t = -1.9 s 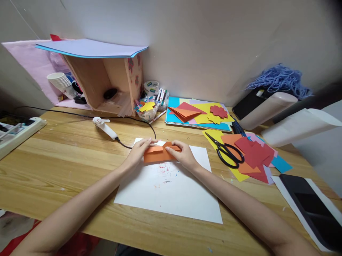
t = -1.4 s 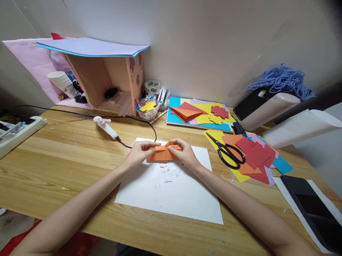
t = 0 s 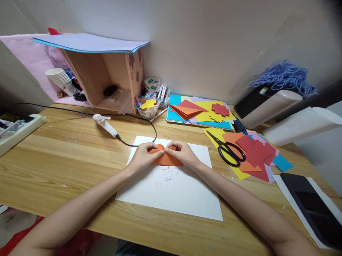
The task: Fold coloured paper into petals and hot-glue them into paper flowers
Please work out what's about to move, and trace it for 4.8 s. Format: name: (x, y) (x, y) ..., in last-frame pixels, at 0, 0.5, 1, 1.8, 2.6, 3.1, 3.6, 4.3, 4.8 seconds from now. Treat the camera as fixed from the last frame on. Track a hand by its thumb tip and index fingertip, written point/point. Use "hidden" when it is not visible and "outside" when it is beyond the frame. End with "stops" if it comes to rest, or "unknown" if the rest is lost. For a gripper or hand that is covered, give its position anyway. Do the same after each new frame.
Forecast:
folded orange paper: (166, 157) (167, 160) (166, 162) (166, 163) (163, 152) (163, 160) (163, 160) (164, 169) (163, 170)
left hand: (164, 151)/(163, 152) (164, 152)/(163, 153) (164, 153)/(161, 155) (164, 154)/(165, 144) (161, 148)/(157, 141) (163, 149)/(161, 153) (164, 151)/(161, 153) (166, 160)/(164, 161) (165, 162)/(165, 163)
right hand: (166, 149)/(165, 152) (167, 150)/(167, 152) (167, 155)/(168, 156) (168, 152)/(169, 156) (169, 146)/(172, 149) (169, 145)/(169, 152) (169, 146)/(168, 151) (169, 159)/(168, 161) (169, 160)/(168, 162)

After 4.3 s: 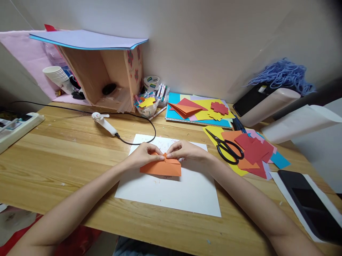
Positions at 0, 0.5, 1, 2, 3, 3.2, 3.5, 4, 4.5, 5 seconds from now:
folded orange paper: (162, 166) (162, 168) (161, 166) (161, 167) (161, 160) (160, 160) (161, 160) (160, 163) (159, 166) (165, 159)
left hand: (165, 158)/(163, 159) (164, 160)/(164, 161) (164, 156)/(162, 158) (164, 157)/(162, 159) (163, 150)/(161, 153) (162, 152)/(161, 154) (163, 152)/(161, 155) (162, 150)/(161, 154) (162, 154)/(160, 155) (164, 151)/(162, 151)
right hand: (168, 157)/(167, 159) (168, 158)/(167, 160) (168, 155)/(168, 159) (167, 156)/(167, 158) (167, 152)/(167, 155) (167, 152)/(166, 155) (167, 153)/(167, 156) (165, 153)/(165, 156) (165, 153)/(165, 155) (167, 145)/(167, 147)

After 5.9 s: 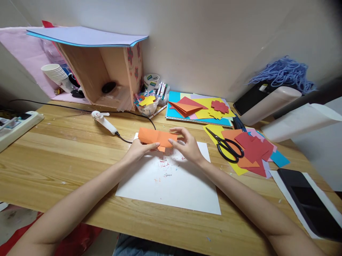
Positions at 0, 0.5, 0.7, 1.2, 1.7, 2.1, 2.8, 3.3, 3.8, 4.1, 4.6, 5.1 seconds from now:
folded orange paper: (159, 139) (159, 139) (163, 147) (166, 150) (165, 160) (166, 155) (165, 158) (164, 162) (163, 161) (162, 158) stops
left hand: (160, 144)/(158, 138) (161, 146)/(158, 139) (164, 155)/(163, 142) (163, 147)/(160, 137) (163, 156)/(164, 146) (160, 142)/(160, 149) (162, 149)/(162, 149) (160, 152)/(161, 154) (160, 152)/(159, 152) (160, 150)/(160, 151) (161, 149)/(160, 151) (162, 147)/(160, 152)
right hand: (170, 141)/(171, 132) (167, 149)/(167, 135) (165, 149)/(163, 138) (166, 145)/(163, 139) (167, 149)/(165, 151) (168, 146)/(168, 149) (166, 148)/(167, 151) (165, 151)/(164, 153) (165, 152)/(164, 153) (165, 150)/(164, 152) stops

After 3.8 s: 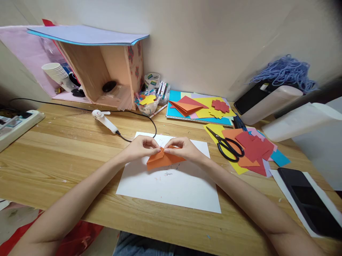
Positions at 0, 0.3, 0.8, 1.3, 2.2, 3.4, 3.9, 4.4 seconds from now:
folded orange paper: (164, 159) (163, 157) (162, 156) (163, 156) (163, 158) (168, 160) (169, 165) (168, 162)
left hand: (161, 150)/(159, 151) (161, 149)/(160, 150) (161, 148)/(161, 150) (162, 146)/(161, 151) (162, 146)/(161, 149) (165, 151)/(163, 154) (167, 153)/(163, 158) (164, 151)/(160, 157)

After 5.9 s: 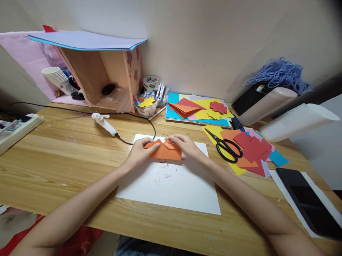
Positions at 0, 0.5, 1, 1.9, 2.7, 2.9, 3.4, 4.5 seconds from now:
folded orange paper: (164, 150) (161, 159) (164, 163) (160, 157) (158, 156) (157, 156) (159, 155) (159, 154)
left hand: (160, 145)/(158, 148) (163, 148)/(163, 149) (163, 147)/(163, 150) (161, 147)/(159, 144) (161, 148)/(157, 140) (161, 148)/(157, 140) (163, 148)/(161, 143) (164, 151)/(160, 143)
right hand: (170, 139)/(166, 143) (168, 145)/(166, 146) (169, 148)/(163, 145) (172, 144)/(162, 141) (165, 150)/(166, 152) stops

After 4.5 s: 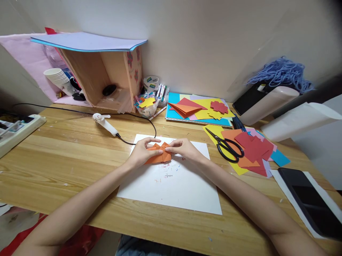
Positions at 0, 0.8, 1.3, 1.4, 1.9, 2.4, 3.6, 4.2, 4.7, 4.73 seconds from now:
right hand: (167, 149)/(168, 153) (166, 155)/(172, 160) (166, 155)/(171, 159) (166, 155)/(172, 159) (165, 156)/(168, 160) (166, 152)/(167, 154) (166, 148)/(168, 151) (164, 152)/(169, 151) (164, 148)/(164, 146) (164, 148)/(164, 145)

